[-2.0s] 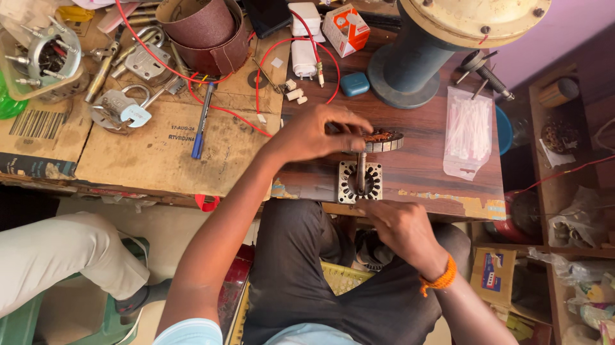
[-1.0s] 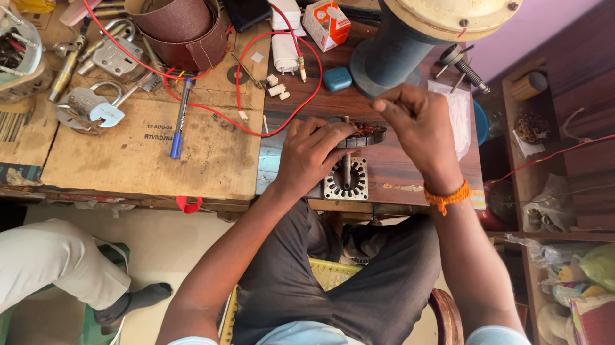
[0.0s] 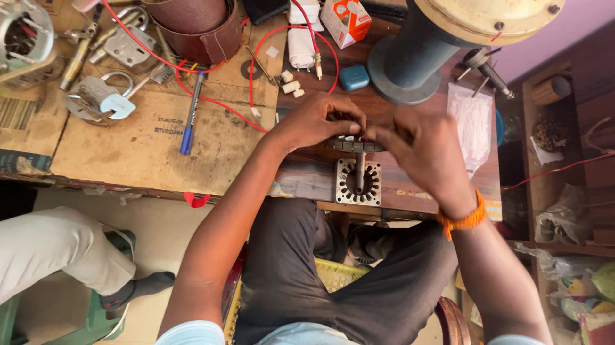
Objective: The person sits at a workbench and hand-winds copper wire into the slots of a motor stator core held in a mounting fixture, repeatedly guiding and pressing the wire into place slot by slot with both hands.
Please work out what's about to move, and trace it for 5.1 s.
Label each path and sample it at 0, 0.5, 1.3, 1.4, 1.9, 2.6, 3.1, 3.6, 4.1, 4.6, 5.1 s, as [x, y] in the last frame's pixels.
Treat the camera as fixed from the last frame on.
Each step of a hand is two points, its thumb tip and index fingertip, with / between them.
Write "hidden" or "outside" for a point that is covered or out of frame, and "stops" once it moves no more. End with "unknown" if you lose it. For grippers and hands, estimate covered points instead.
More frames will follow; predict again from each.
thin copper winding wire: [365, 133] [365, 158] [400, 179] [400, 172] [381, 116] [366, 143] [354, 180] [405, 169] [387, 120] [376, 109] [365, 159]
left hand: [361, 131]/[366, 126] [359, 138]/[367, 129] [370, 159]/[376, 131] [370, 159]/[376, 134] [374, 164]/[374, 136] [365, 133]/[370, 127] [364, 142]/[367, 136] [375, 163]/[386, 140] [373, 161]/[379, 116] [379, 126]/[379, 113] [365, 137]/[370, 130]
right hand: [375, 133]/[382, 126] [368, 165]/[373, 158] [406, 182]/[406, 177] [409, 175]/[410, 172] [384, 114]/[392, 114] [372, 147]/[380, 139] [359, 184]/[361, 179] [415, 172]/[414, 168] [392, 121]/[399, 119] [383, 110]/[392, 106] [368, 164]/[379, 159]

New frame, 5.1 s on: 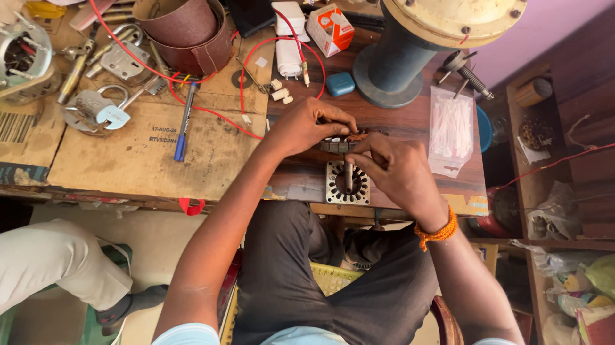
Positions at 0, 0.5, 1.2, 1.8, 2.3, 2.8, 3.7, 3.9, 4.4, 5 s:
thin copper winding wire: [348, 154] [354, 177] [368, 131] [360, 108] [349, 147] [356, 172] [355, 109] [354, 103] [349, 151] [357, 184]
left hand: [348, 134]/[352, 127] [351, 163]/[354, 124] [355, 154]/[352, 134] [354, 125]/[353, 121] [339, 133]/[346, 123] [352, 160]/[357, 130] [355, 154]/[343, 104] [363, 120]/[356, 95] [337, 132]/[343, 126] [354, 155]/[342, 129]
right hand: [350, 158]/[360, 152] [358, 181]/[359, 177] [375, 129]/[379, 127] [366, 109]/[371, 106] [352, 151]/[357, 147] [364, 174]/[364, 169] [360, 109]/[364, 105] [357, 104]/[365, 98] [352, 155]/[357, 149] [366, 184]/[363, 180]

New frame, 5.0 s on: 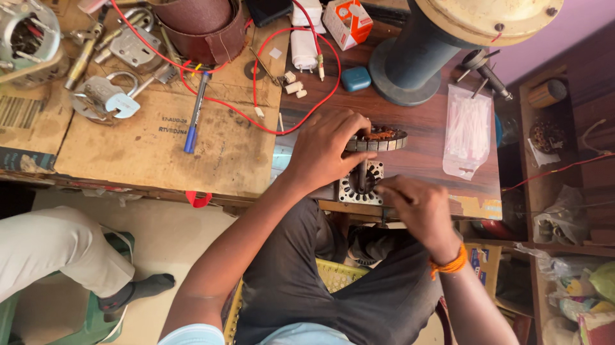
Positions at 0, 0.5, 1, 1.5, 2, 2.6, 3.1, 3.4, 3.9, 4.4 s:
thin copper winding wire: [376, 187] [390, 137] [382, 110] [370, 147] [363, 166] [393, 153] [383, 117] [387, 113] [361, 161] hidden
left hand: [376, 157]/[366, 130] [371, 158]/[365, 137] [384, 136]/[365, 114] [368, 133]/[374, 127] [372, 141]/[376, 122] [378, 158]/[381, 127] [381, 160]/[380, 123] [386, 128]/[383, 116] [366, 137]/[370, 130] [382, 163]/[392, 136]
right hand: [385, 187]/[383, 183] [394, 137]/[403, 136] [386, 109]/[389, 105] [375, 148]/[384, 142] [369, 172]/[368, 169] [400, 155]/[403, 151] [390, 115]/[394, 112] [391, 113]/[402, 109] [370, 165]/[377, 159] [367, 179]/[362, 176]

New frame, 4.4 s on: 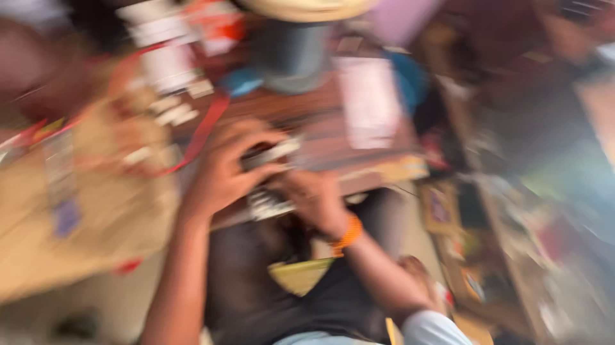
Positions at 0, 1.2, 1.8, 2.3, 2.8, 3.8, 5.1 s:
round stator core with copper coils: [269, 153] [292, 146] [285, 132] [297, 121] [298, 123] [304, 128] [307, 127]
thin copper winding wire: hidden hidden [302, 120] [306, 95] [296, 150] [322, 119] [307, 168]
left hand: [278, 170]/[276, 140] [292, 159]/[286, 137] [290, 148]/[278, 119] [305, 112]/[286, 90] [285, 124]/[287, 117] [302, 144]/[298, 119] [296, 127]/[300, 117]
right hand: [279, 186]/[271, 185] [310, 174]/[309, 169] [305, 116]/[309, 113] [307, 92]/[315, 87] [304, 148]/[304, 141] [326, 115]/[333, 113] [311, 171]/[311, 168]

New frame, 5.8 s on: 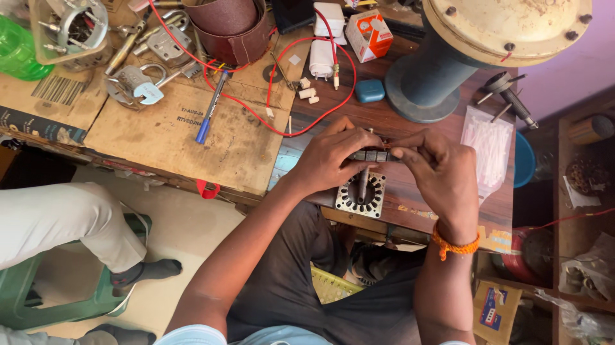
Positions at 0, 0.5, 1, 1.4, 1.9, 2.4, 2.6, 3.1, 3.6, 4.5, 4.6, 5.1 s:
thin copper winding wire: [391, 150] [395, 128] [377, 169] [363, 189] [410, 173] [398, 132] [399, 130] [367, 165] [374, 185] [395, 151] [394, 146] [389, 116]
left hand: [373, 167]/[377, 143] [392, 145]/[389, 107] [367, 145]/[374, 141] [370, 144]/[375, 140] [379, 169]/[386, 145] [391, 166]/[386, 130] [399, 140]/[394, 123] [371, 144]/[378, 139] [374, 169]/[385, 145] [379, 168]/[389, 129] [380, 168]/[388, 125] [385, 152]/[375, 85]
right hand: [398, 150]/[402, 146] [399, 127]/[402, 125] [385, 172]/[386, 165] [367, 190]/[365, 185] [417, 175]/[422, 168] [403, 130]/[409, 130] [404, 130]/[413, 130] [371, 167]/[378, 162] [379, 185]/[381, 177] [400, 151]/[409, 149] [400, 145]/[405, 144] [392, 116]/[398, 113]

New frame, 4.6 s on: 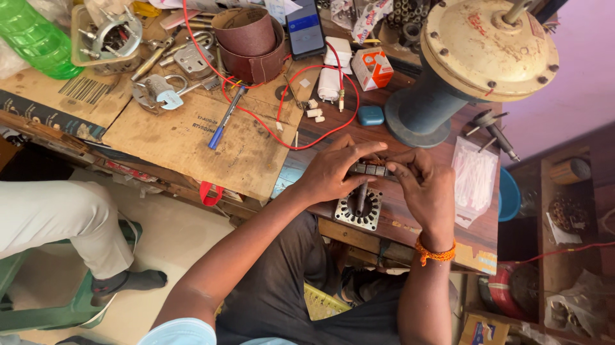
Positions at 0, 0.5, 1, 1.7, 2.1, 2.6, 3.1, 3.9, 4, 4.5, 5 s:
thin copper winding wire: [386, 164] [382, 137] [367, 168] [358, 199] [355, 198] [353, 200] [348, 209] [382, 178] [378, 170] [385, 178] [376, 158]
left hand: [372, 183]/[382, 143] [378, 167]/[372, 108] [361, 157]/[368, 152] [362, 153]/[365, 147] [339, 53]/[332, 8] [354, 112]/[367, 101] [360, 197]/[378, 161] [355, 183]/[362, 158] stops
right hand: [391, 163]/[396, 163] [385, 138]/[391, 135] [370, 171]/[377, 164] [362, 201]/[364, 198] [361, 204]/[359, 198] [359, 208]/[355, 202] [356, 215]/[353, 211] [388, 179]/[393, 177] [383, 170]/[388, 168] [390, 178]/[394, 176] [381, 159]/[384, 156]

